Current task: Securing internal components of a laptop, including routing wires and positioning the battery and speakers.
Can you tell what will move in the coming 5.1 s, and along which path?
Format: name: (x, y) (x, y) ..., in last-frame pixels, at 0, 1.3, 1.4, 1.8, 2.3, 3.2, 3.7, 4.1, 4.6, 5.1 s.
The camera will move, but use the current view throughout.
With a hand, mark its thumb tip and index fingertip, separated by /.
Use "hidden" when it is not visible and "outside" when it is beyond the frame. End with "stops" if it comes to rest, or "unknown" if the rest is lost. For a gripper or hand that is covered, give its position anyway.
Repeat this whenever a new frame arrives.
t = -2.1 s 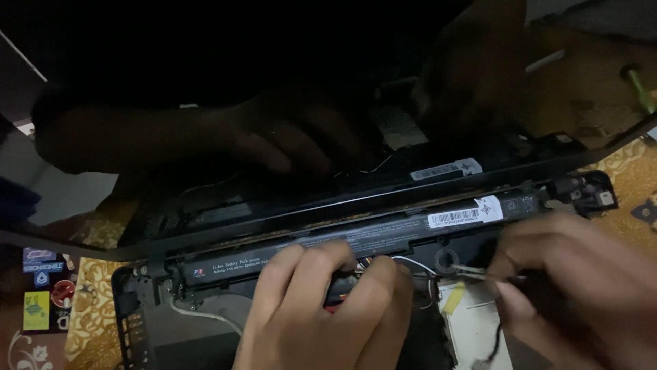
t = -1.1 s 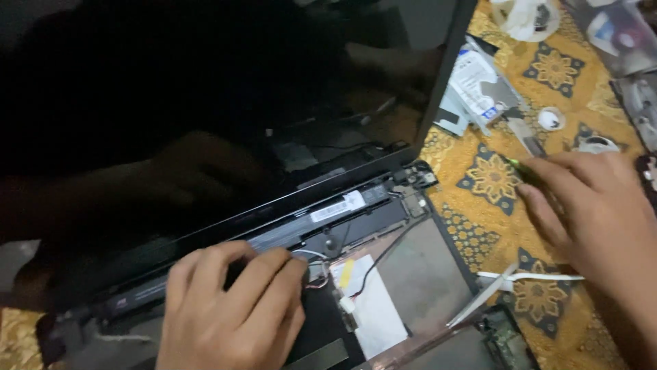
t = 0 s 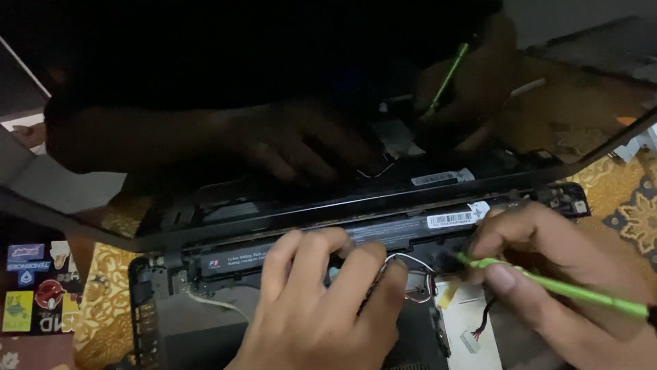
green screwdriver: (554, 286) (656, 267) stops
flat metal pry tool with orange tip: hidden outside outside outside (460, 272) (428, 268) (440, 268) (442, 267) (452, 267) (521, 269)
thin white and black wires: (409, 259) (421, 263) (421, 263) (428, 266) (420, 261) (416, 259) (420, 257) (419, 255) (419, 258) (425, 260)
left hand: (386, 275)/(394, 277) (405, 308)/(410, 281) (403, 308)/(408, 280) (405, 309)/(417, 281) (405, 292)/(411, 275) (407, 283)/(401, 275) (407, 276)/(400, 275) (405, 278)/(398, 264) (415, 266)/(399, 274) (403, 284)/(399, 271)
right hand: (490, 263)/(474, 263) outside outside outside (493, 318)/(452, 241) (472, 327)/(438, 269) (468, 367)/(448, 258) outside/(456, 269) (473, 361)/(459, 269) (549, 331)/(518, 252)

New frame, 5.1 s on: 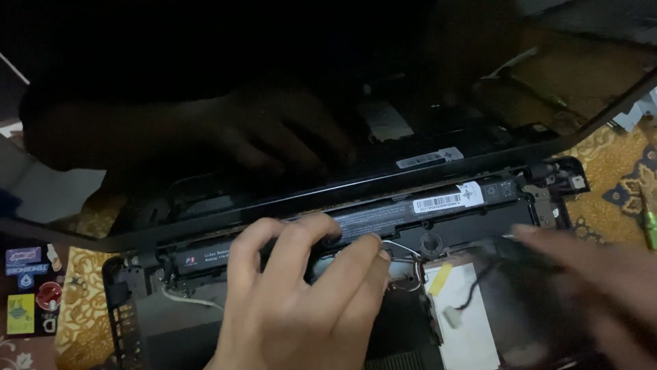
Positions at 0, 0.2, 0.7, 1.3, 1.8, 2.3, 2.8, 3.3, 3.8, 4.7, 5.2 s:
flat metal pry tool with orange tip: (513, 250) (563, 262) (458, 257) (435, 264) (435, 274) (432, 270) (430, 268) (442, 280) (445, 273) (452, 265) (462, 262)
left hand: (381, 273)/(377, 259) (388, 271)/(375, 253) (384, 244)/(385, 240) (390, 248)/(393, 244) (381, 261)/(377, 255) (382, 250)/(378, 243) (370, 250)/(370, 254) (371, 249)/(367, 256) (373, 248)/(373, 248) (366, 243)/(371, 250) (368, 243)/(368, 259)
right hand: (543, 311)/(511, 232) (565, 266)/(538, 246) (492, 303)/(463, 244) (460, 362)/(446, 262) (448, 330)/(438, 275) (448, 322)/(431, 262) (455, 298)/(427, 258) (461, 296)/(452, 280) (461, 290)/(448, 272) (473, 306)/(453, 243) (471, 284)/(458, 244)

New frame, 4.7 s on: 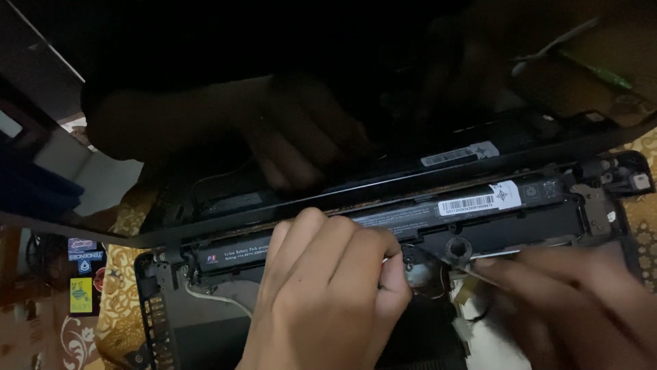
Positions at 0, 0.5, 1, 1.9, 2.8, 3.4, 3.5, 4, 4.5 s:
flat metal pry tool with orange tip: (480, 276) (492, 272) (488, 279) (486, 267) (438, 256) (437, 251) (436, 251) (437, 255) (418, 257)
left hand: (382, 252)/(387, 261) (383, 253)/(382, 271) (385, 255)/(380, 274) (391, 282)/(399, 250) (379, 270)/(391, 253) (380, 272)/(391, 253) (380, 274)/(391, 252) (391, 275)/(393, 253) (384, 270)/(394, 255)
right hand: (504, 323)/(482, 253) (503, 298)/(488, 252) (508, 294)/(487, 230) (481, 289)/(478, 262) (466, 327)/(445, 254) (452, 357)/(439, 251) (453, 353)/(441, 248) (458, 358)/(449, 252) outside/(432, 256)

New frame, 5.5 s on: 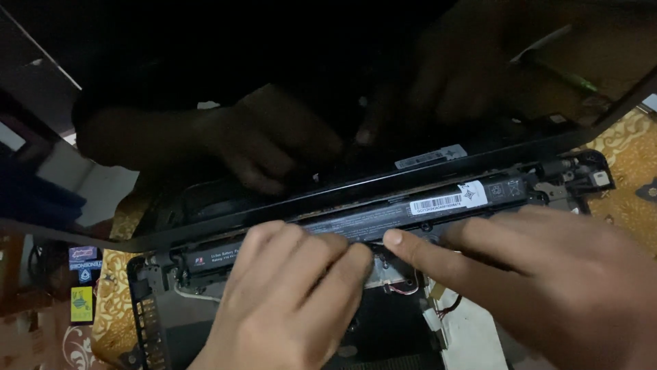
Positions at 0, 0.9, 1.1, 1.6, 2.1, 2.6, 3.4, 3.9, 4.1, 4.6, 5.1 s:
flat metal pry tool with orange tip: (380, 243) (466, 245) (446, 249) (449, 249) (450, 257) (465, 271) (486, 241) (457, 255) (453, 258) (435, 258) (425, 249)
left hand: (373, 279)/(371, 256) (373, 272)/(366, 258) (388, 280)/(367, 257) (383, 263)/(387, 250) (396, 281)/(390, 242) (381, 268)/(385, 238) (371, 257)/(381, 242) (377, 256)/(373, 244) (373, 251)/(368, 253) (371, 264)/(361, 265) (373, 255)/(358, 260)
right hand: outside/(392, 218) (522, 296)/(478, 228) (486, 317)/(452, 234) (495, 306)/(460, 233) (473, 319)/(450, 258) (483, 330)/(474, 269) (573, 285)/(527, 228) (508, 312)/(468, 257) (492, 301)/(461, 264) (461, 297)/(437, 263) (469, 339)/(431, 254)

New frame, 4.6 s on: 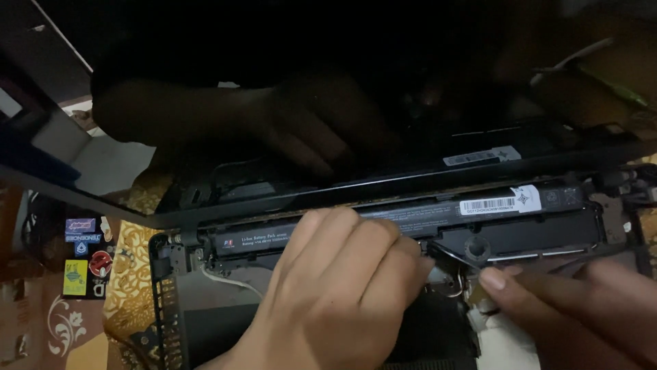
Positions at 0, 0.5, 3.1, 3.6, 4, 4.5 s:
flat metal pry tool with orange tip: (472, 265) (469, 261) (549, 291) outside stops
left hand: (433, 269)/(414, 269) (434, 260)/(413, 263) (456, 264)/(472, 249) (450, 269)/(469, 251) (485, 289)/(492, 260) (523, 327)/(486, 261)
right hand: (503, 309)/(481, 272) (509, 353)/(479, 262) (514, 331)/(499, 273) (507, 346)/(500, 265) (520, 314)/(503, 276) (533, 302)/(514, 273)

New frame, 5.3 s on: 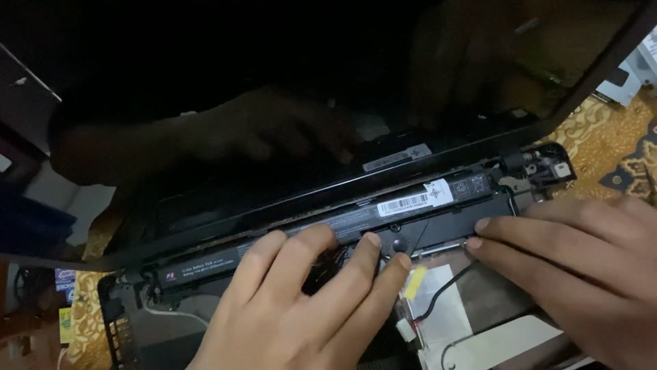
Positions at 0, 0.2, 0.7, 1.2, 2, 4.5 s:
green screwdriver: hidden hidden hidden outside (642, 223) hidden
left hand: (400, 311)/(403, 264) (400, 286)/(399, 258) (401, 286)/(401, 256) (404, 283)/(413, 249) (341, 319)/(407, 258) unknown
right hand: outside/(470, 244) outside/(495, 228) (546, 364)/(525, 213) (504, 281)/(534, 251) (643, 328)/(650, 291) outside

